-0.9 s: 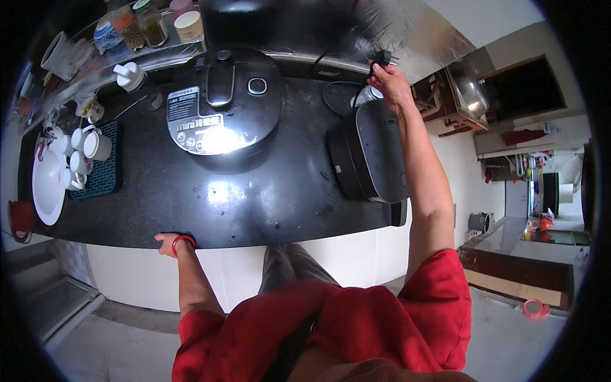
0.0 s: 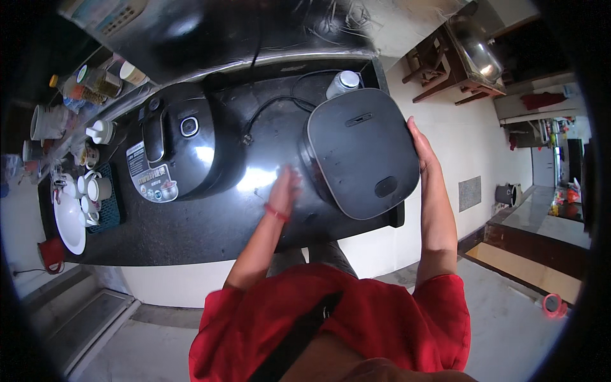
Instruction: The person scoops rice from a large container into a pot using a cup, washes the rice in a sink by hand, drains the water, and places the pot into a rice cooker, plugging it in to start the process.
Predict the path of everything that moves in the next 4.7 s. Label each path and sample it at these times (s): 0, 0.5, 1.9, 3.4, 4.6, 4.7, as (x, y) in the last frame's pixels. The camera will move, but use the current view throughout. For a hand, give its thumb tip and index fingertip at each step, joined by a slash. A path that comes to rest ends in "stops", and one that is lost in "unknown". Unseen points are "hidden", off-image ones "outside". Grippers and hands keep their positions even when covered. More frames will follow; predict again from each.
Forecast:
dark grey square-lidded rice cooker: (362, 153) (317, 185) (285, 209) (311, 193) (306, 158) (308, 159)
black power plug with cord: (247, 139) (247, 139) (247, 139) (247, 139) outside outside
left hand: (284, 169)/(293, 169) (257, 173)/(272, 171) (235, 192)/(249, 188) (282, 232)/(293, 220) (269, 209)/(287, 203) (267, 213)/(285, 208)
right hand: (410, 116)/(394, 126) (371, 176)/(372, 159) (333, 151)/(337, 147) (266, 113)/(261, 108) outside outside

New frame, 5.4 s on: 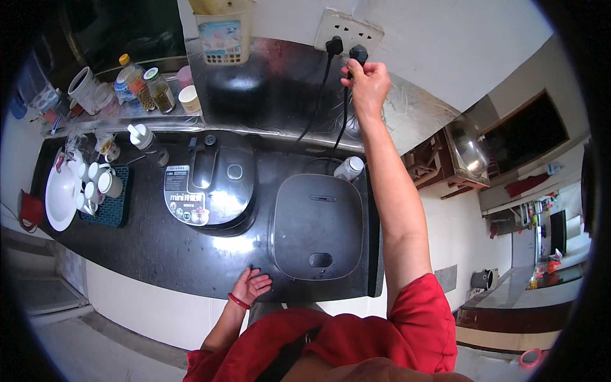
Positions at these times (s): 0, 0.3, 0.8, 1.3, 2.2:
left hand: (247, 268)/(259, 272) (243, 269)/(254, 273) (233, 278)/(243, 281) (237, 325)/(239, 326) (247, 358)/(246, 358)
right hand: (352, 60)/(359, 66) (355, 56)/(363, 64) (357, 58)/(366, 67) (375, 218)/(375, 214) (332, 267)/(332, 258)

